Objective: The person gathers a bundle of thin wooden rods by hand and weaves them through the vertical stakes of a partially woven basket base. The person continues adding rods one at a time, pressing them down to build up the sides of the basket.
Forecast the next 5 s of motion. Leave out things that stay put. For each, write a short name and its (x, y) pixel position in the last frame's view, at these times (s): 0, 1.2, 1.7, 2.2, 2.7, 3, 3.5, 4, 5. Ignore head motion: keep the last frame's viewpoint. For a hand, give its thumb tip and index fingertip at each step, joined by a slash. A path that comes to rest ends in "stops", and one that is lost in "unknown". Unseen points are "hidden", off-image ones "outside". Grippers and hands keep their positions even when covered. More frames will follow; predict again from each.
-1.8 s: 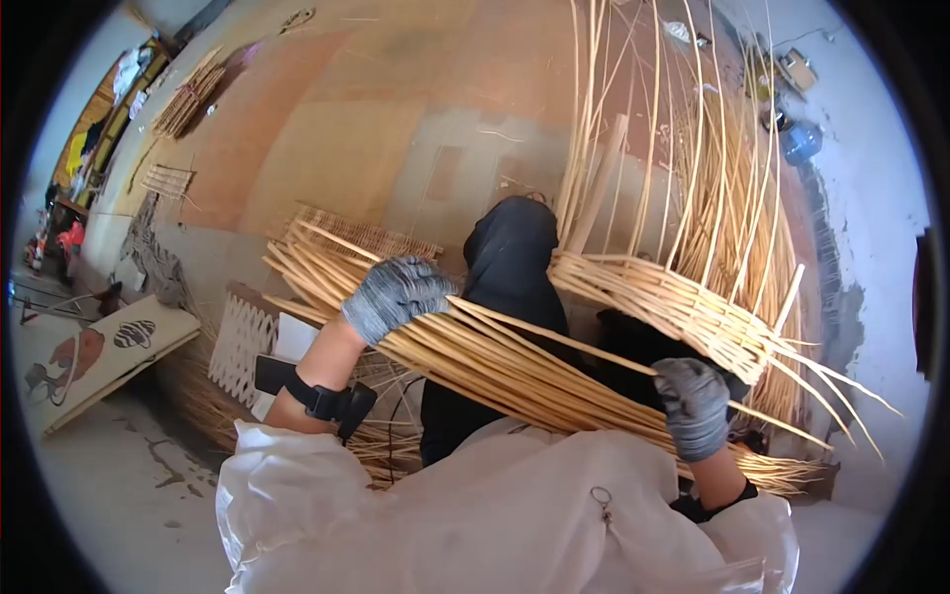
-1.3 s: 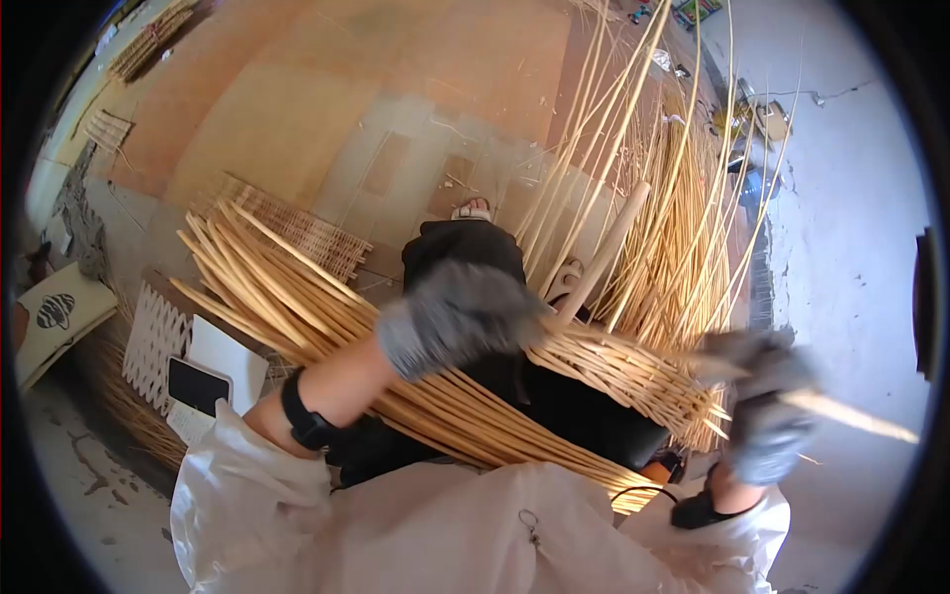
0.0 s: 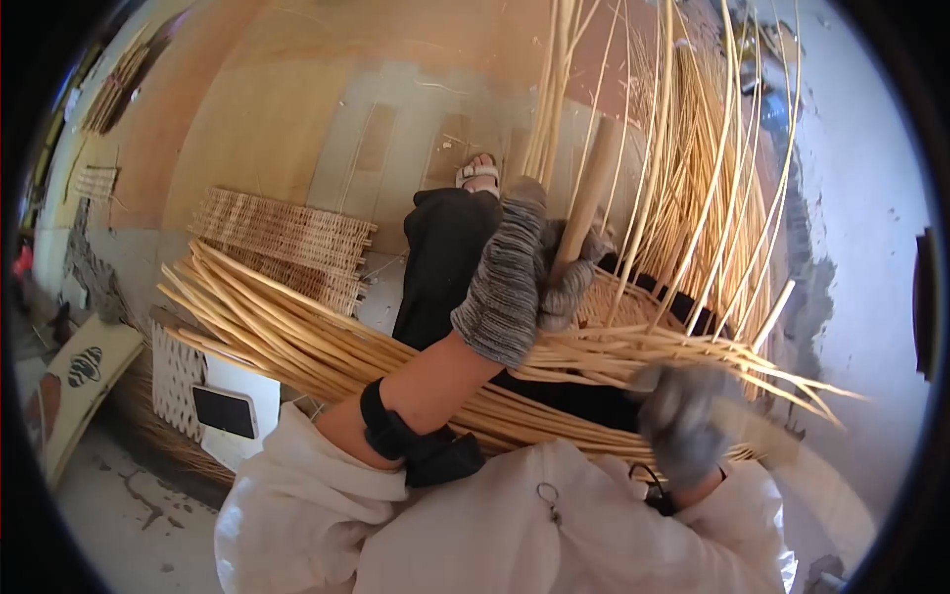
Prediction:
partially woven wicker basket: (631, 330) (602, 325) (587, 329) (600, 327) (612, 328) (636, 334) (630, 327) (632, 325) (643, 343)
thin willow rod: (653, 379) (629, 127) (698, 102) (739, 366) (769, 328) (740, 305) (758, 339) (741, 164) (774, 382)
left hand: (522, 179)/(595, 248) (536, 331)/(513, 317) (531, 322)/(503, 314) (523, 325)/(502, 306) (548, 284)/(489, 236) (581, 321)/(625, 283) (615, 203)/(570, 195) (624, 298)/(596, 291) (703, 323)/(685, 293)
right hand: (662, 371)/(646, 344) (607, 160)/(611, 135) (707, 80)/(700, 95) (737, 358)/(730, 362) (744, 322)/(736, 317) (727, 286)/(725, 295) (718, 311)/(716, 314) (722, 189)/(735, 149) (786, 366)/(781, 371)

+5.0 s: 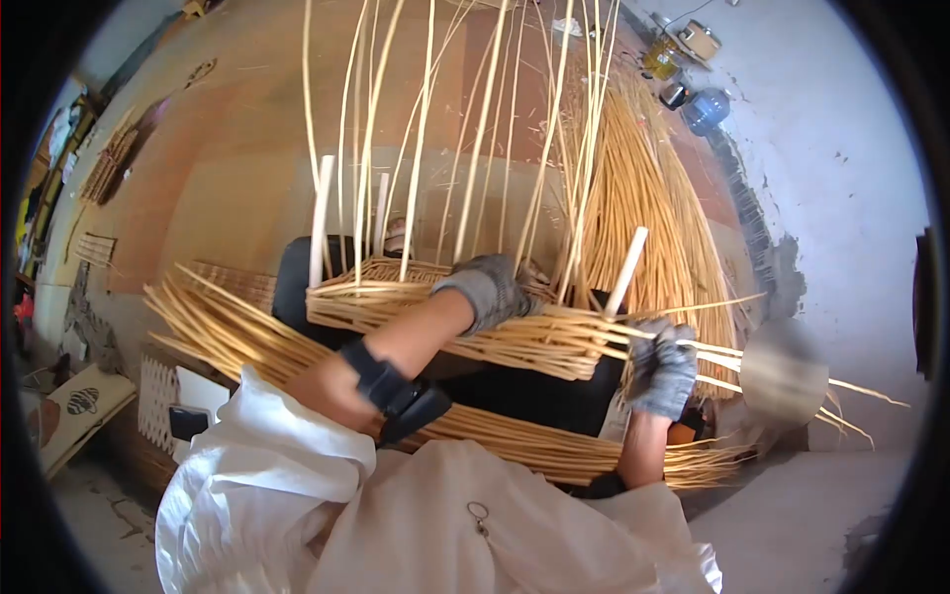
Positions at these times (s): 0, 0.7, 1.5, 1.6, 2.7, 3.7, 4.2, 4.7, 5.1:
partially woven wicker basket: (460, 319) (475, 316) (280, 236) (362, 143) (420, 269) (460, 290) (447, 305) stops
thin willow rod: (653, 337) (632, 348) hidden hidden hidden hidden hidden hidden hidden
thin willow rod: hidden hidden hidden hidden hidden hidden hidden (632, 360) (621, 330)
left hand: (530, 293)/(510, 273) (532, 399)/(526, 343) (170, 227)/(201, 209) (164, 182)/(207, 163) (237, 247)/(255, 283) (503, 271)/(517, 243) (368, 386)/(376, 375) (440, 386)/(464, 358) (449, 315)/(476, 292)
right hand: (661, 316)/(660, 324) (619, 368)/(627, 341) (404, 265)/(305, 84) (564, 159)/outside (503, 356)/(580, 274) (556, 267)/(563, 252) (515, 415)/(514, 402) (636, 359)/(624, 360) (637, 338)/(626, 343)

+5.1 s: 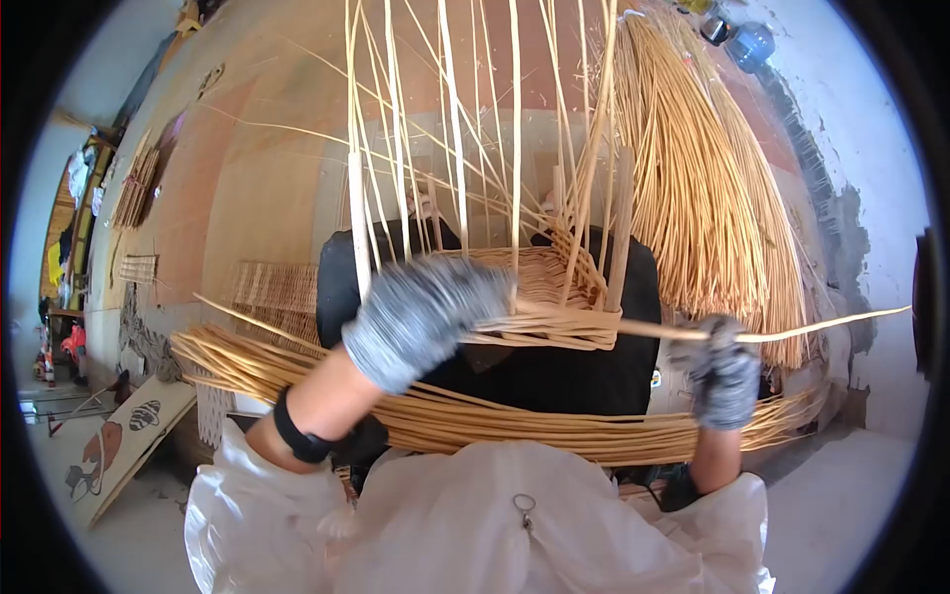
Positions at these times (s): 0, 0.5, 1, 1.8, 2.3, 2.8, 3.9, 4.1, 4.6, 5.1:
partially woven wicker basket: (505, 297) (505, 297) (479, 302) (473, 291) (490, 295) (486, 298) (486, 305) (479, 301) (484, 303) (522, 303)
thin willow rod: (698, 336) (685, 313) (712, 319) (663, 205) (692, 313) (704, 281) (752, 453) (692, 405) (357, 182) (779, 213)
left hand: (492, 324)/(521, 296) (547, 273)/(544, 240) (544, 276)/(532, 277) (564, 308)/(540, 304) (543, 349)/(559, 291) (593, 349)/(595, 276) (740, 450)/(736, 429) (621, 378)/(610, 382) (429, 216)/(414, 214) (734, 273)/(731, 242)
right hand: (714, 337)/(702, 340) (702, 301)/(685, 304) (692, 314)/(675, 310) (663, 177)/(661, 180) (582, 352)/(614, 287) (696, 267)/(671, 264) (599, 262)/(599, 256) (597, 279)/(606, 266) (562, 320)/(588, 289) (593, 296)/(615, 274)

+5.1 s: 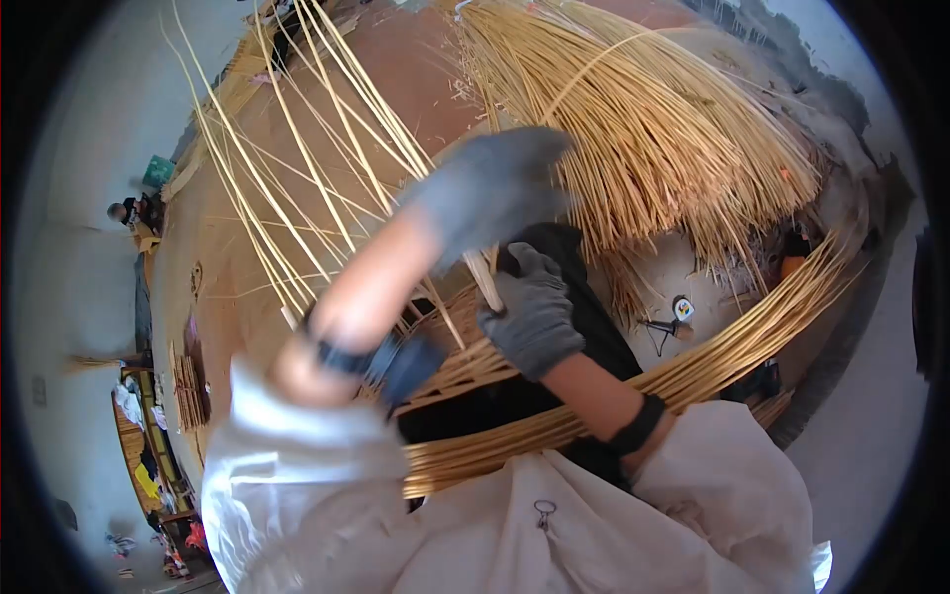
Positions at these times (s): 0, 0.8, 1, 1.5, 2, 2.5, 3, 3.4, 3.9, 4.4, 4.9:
partially woven wicker basket: (445, 349) (418, 345) (416, 359) (420, 357) (420, 357) (420, 357) (422, 365) (411, 361) (413, 367) (413, 376) (419, 375)
thin willow rod: hidden hidden hidden (413, 432) (470, 324) (474, 315) (511, 318) (374, 302) (354, 194) (510, 232) (584, 313)
left hand: (545, 218)/(539, 184) (438, 380)/(411, 342) (432, 410)/(419, 379) (369, 453)/(370, 437) (348, 341)/(347, 310) (344, 342)/(340, 313) (441, 350)/(439, 354) (448, 345)/(445, 354) (429, 326)/(432, 345) (443, 337)/(433, 359) (459, 339)/(439, 351)
right hand: (482, 313)/(496, 280) (459, 362)/(450, 303) (464, 382)/(451, 341) (621, 303)/(596, 320) (537, 268)/(542, 271) (512, 288)/(511, 294) (608, 195)/(600, 214) (328, 210)/(328, 212) (384, 213)/(361, 181) (540, 188)/(525, 222) (604, 261)/(593, 295)

